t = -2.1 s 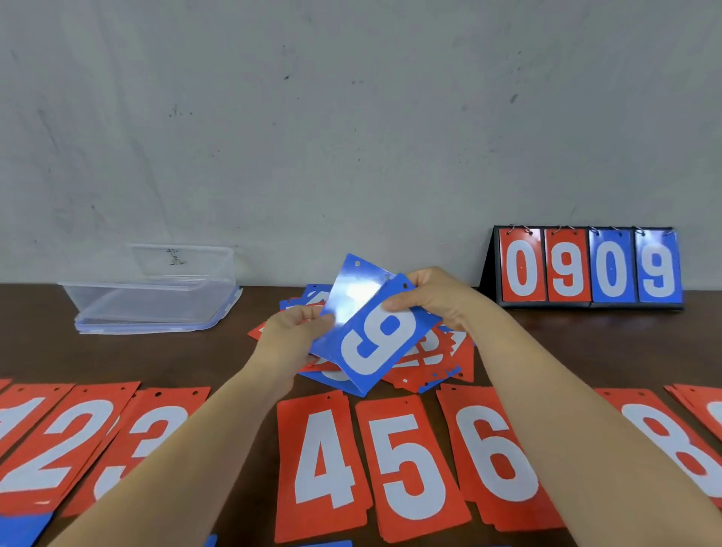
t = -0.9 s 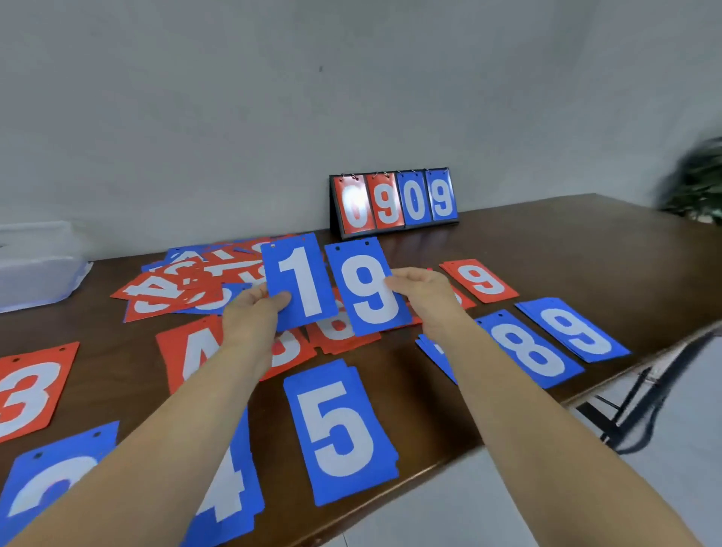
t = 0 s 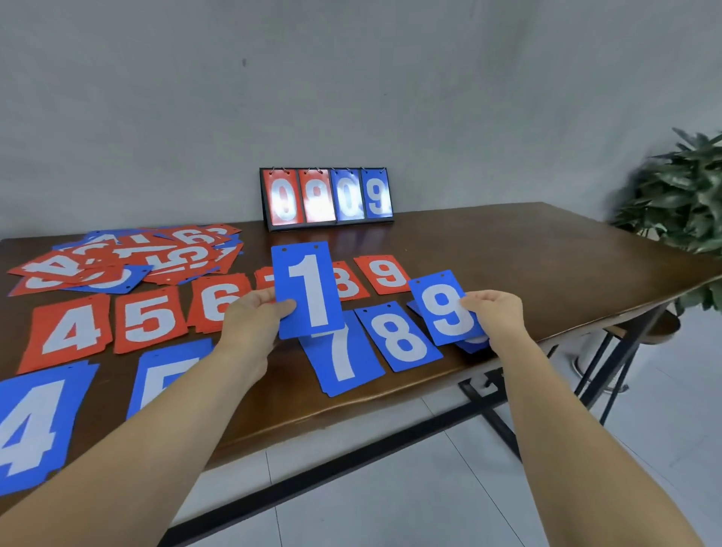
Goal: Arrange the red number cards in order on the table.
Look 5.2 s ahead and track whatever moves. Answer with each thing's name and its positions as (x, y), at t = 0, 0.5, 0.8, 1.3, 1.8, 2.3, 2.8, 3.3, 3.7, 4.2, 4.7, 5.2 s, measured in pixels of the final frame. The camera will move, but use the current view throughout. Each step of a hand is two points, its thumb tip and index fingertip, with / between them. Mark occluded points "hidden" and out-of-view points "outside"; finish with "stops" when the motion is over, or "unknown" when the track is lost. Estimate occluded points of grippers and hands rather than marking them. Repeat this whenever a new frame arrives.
blue 9 card: (442, 308) (457, 320) (446, 321) (449, 324) hidden hidden hidden hidden hidden hidden hidden hidden
blue 1 card: (306, 289) (326, 290) (326, 294) (176, 298) outside outside outside outside stops
red 5 card: hidden hidden hidden hidden hidden hidden hidden hidden hidden (183, 259) (148, 224) (76, 243)
left hand: (292, 294)/(285, 287) (308, 293)/(300, 286) (310, 297)/(301, 292) (173, 300)/(168, 300) outside outside outside outside (32, 265)/(24, 251) (83, 263)/(80, 252) (111, 224)/(119, 236) (63, 241)/(65, 240)
right hand: (461, 299)/(462, 299) (474, 306)/(474, 305) (444, 314)/(460, 307) (320, 282)/(321, 286) (59, 287)/(46, 292) outside outside (97, 262)/(89, 269) (154, 251)/(162, 237) (185, 262)/(187, 245) (161, 224)/(165, 224) (180, 273)/(187, 253)

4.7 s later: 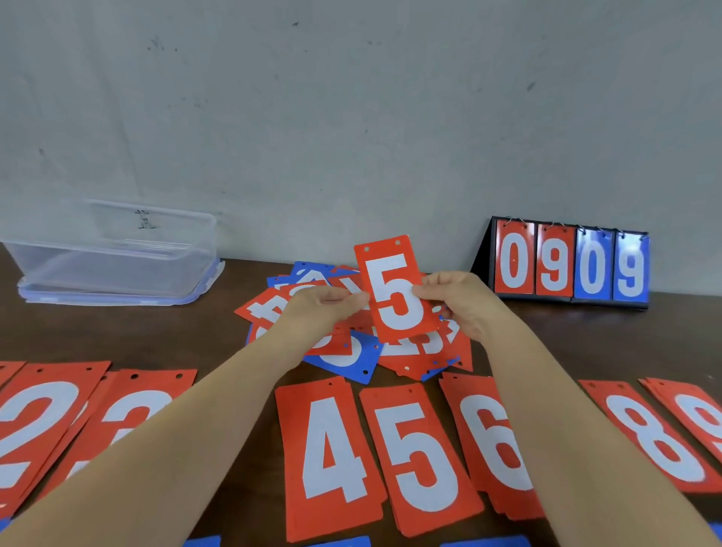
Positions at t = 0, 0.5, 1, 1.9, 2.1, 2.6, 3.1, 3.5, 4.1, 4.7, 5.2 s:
red 5 card: (394, 289) (310, 295) (308, 301) hidden hidden hidden hidden hidden hidden hidden hidden
red 5 card: hidden (412, 337) (419, 297) (247, 302) (244, 302) (244, 302) (260, 302) (272, 303) (307, 288) (227, 305) (177, 366)
red 1 card: (358, 310) (358, 310) (358, 310) (358, 310) (352, 304) (385, 309) (449, 247) (371, 248) (252, 280) outside outside
left hand: (373, 293)/(356, 296) (303, 293)/(297, 286) (301, 300)/(292, 290) (239, 294)/(233, 287) (234, 293)/(229, 287) (232, 294)/(228, 287) (250, 295)/(244, 287) (259, 295)/(234, 278) (244, 279)/(259, 273) outside outside
right hand: (410, 292)/(414, 293) (412, 354)/(409, 320) (453, 293)/(447, 285) (364, 318)/(373, 284) (371, 309)/(378, 285) (409, 298)/(412, 302) (468, 253)/(467, 260) (391, 259)/(390, 268) (303, 284)/(300, 285) (231, 332)/(242, 299) (148, 394)/(194, 352)

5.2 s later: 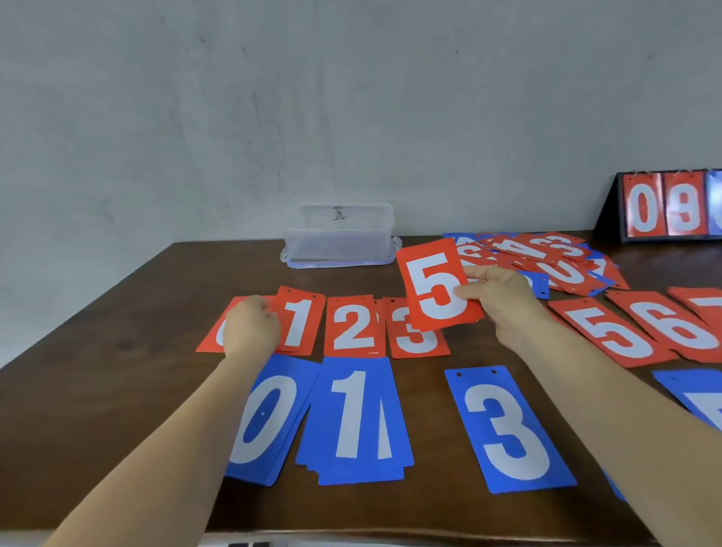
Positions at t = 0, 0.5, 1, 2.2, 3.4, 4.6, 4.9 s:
red 5 card: (435, 284) (510, 275) (625, 269) (588, 330) stops
stack of red 4 cards: (541, 336) (541, 336) (551, 333) (515, 331) (504, 350) stops
red 4 card: hidden hidden (459, 265) (459, 265) (460, 265) (474, 263) (496, 316)
left hand: (266, 312)/(263, 300) (333, 297)/(336, 282) (551, 316)/(534, 296) (546, 343)/(530, 309) (445, 267)/(437, 250) (464, 261)/(462, 260) (487, 316)/(470, 305)
right hand: (451, 287)/(458, 268) (528, 279)/(540, 263) (652, 274)/(654, 261) (597, 330)/(604, 326) (479, 270)/(496, 252) (499, 242)/(502, 239) (473, 268)/(498, 251)

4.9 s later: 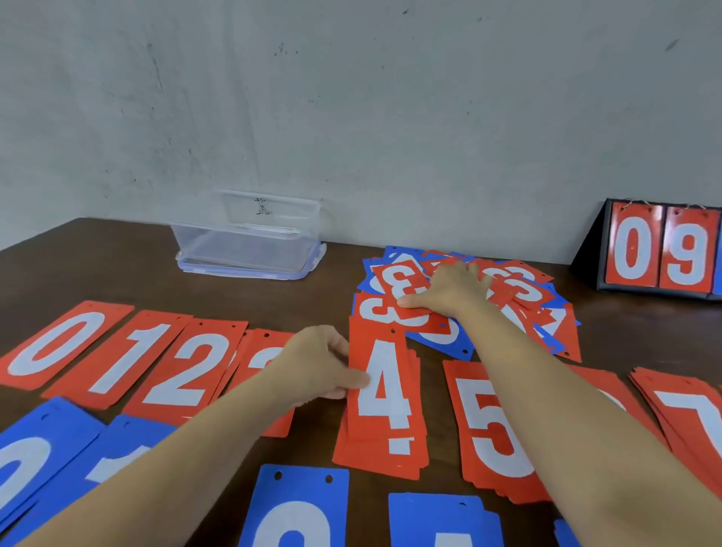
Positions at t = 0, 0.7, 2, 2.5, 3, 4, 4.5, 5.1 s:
red 3 card: (404, 282) (396, 298) (260, 388) (287, 383) (287, 383) (287, 383) hidden hidden
red 3 card: (393, 314) hidden (386, 309) (380, 298) (385, 256) (276, 364) (283, 369) (283, 369)
blue 1 card: hidden hidden hidden hidden (410, 284) (437, 248) (397, 252) (277, 306)
left hand: (368, 379)/(353, 359) (375, 269)/(367, 245) (252, 369)/(242, 354) (357, 295)/(342, 253) (367, 252)/(366, 263) (248, 360)/(251, 356) (393, 285)/(388, 297) (245, 292)/(252, 292)
right hand: (395, 301)/(438, 279) (413, 277)/(410, 270) (399, 324)/(399, 290) (402, 287)/(393, 266) (431, 277)/(424, 269) (469, 266)/(470, 264) (427, 290)/(436, 289) (458, 315)/(475, 297)

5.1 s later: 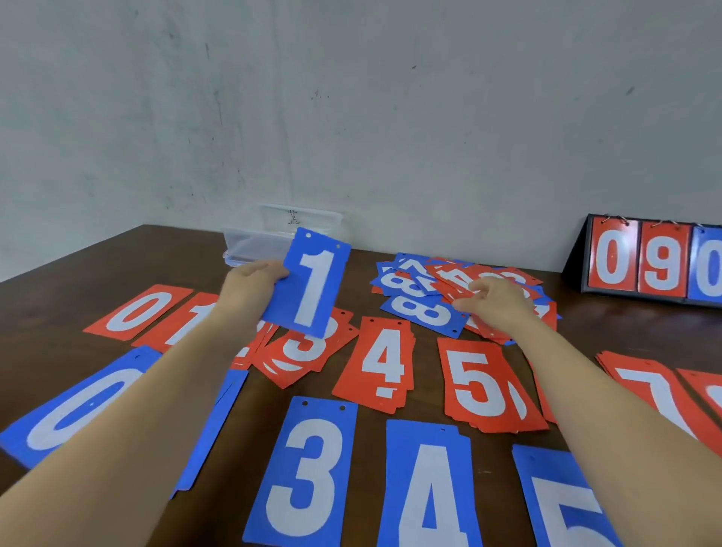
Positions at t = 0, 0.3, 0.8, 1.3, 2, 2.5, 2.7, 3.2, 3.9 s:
blue 1 card: (308, 282) (298, 289) (350, 273) (315, 278) (275, 276) (207, 323) (187, 322) (156, 354) (204, 412)
red 4 card: (457, 279) (457, 279) (461, 280) (463, 277) (400, 342) (380, 360) (380, 361) (388, 368) (388, 368)
left hand: (286, 270)/(291, 270) (278, 275)/(285, 278) (333, 259)/(342, 264) (296, 267)/(304, 267) (245, 265)/(253, 270) (171, 312)/(186, 313) (149, 315)/(164, 316) (109, 343)/(121, 346) (163, 403)/(158, 382)
right hand: (452, 303)/(468, 290) (450, 299)/(470, 283) (457, 290)/(496, 279) (479, 292)/(481, 279) (397, 298)/(399, 297) (374, 329)/(387, 321) (373, 329)/(391, 317) (337, 308)/(343, 297) (346, 331)/(356, 310)

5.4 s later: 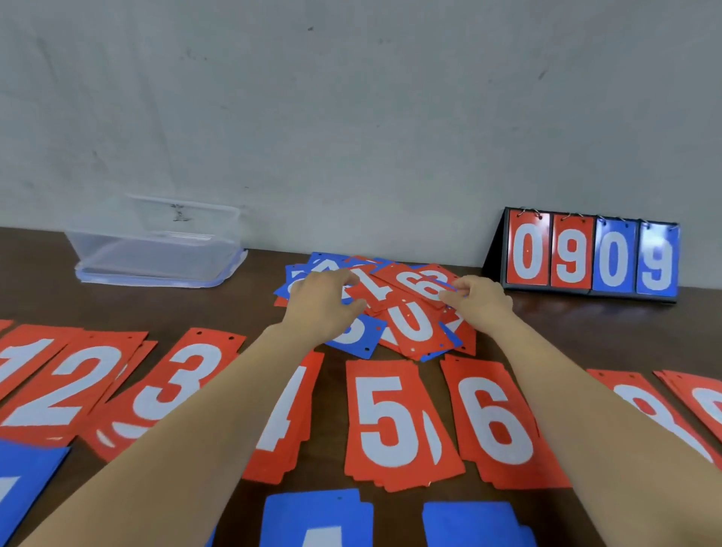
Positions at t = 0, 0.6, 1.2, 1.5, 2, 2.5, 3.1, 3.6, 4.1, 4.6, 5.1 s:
red 6 card: (420, 284) (418, 285) (456, 284) (485, 276) (410, 260) (336, 266) hidden hidden hidden hidden hidden
red 6 card: hidden hidden (432, 274) (462, 295) (462, 295) (459, 291) (368, 268) (298, 265) (299, 262) (296, 260) (371, 345)
red 1 card: (370, 285) (370, 285) (370, 285) (370, 285) (370, 285) (370, 285) (370, 286) (371, 287) (372, 266) (388, 271) (434, 272)
left hand: (361, 296)/(354, 277) (356, 294)/(351, 273) (364, 294)/(360, 274) (381, 290)/(378, 276) (394, 269)/(396, 271) (326, 274)/(325, 272) (348, 279)/(350, 276) (283, 275)/(279, 270) (286, 267)/(285, 266) (277, 263)/(283, 264) (335, 339)/(336, 334)
right hand: (438, 290)/(452, 285) (422, 291)/(457, 277) (475, 280)/(483, 296) (507, 270)/(514, 295) (453, 265)/(446, 281) (477, 294)/(484, 297) (377, 287)/(391, 294) (372, 302)/(418, 287) (393, 276)/(399, 263) (417, 237)/(416, 243) (472, 250)/(471, 256)

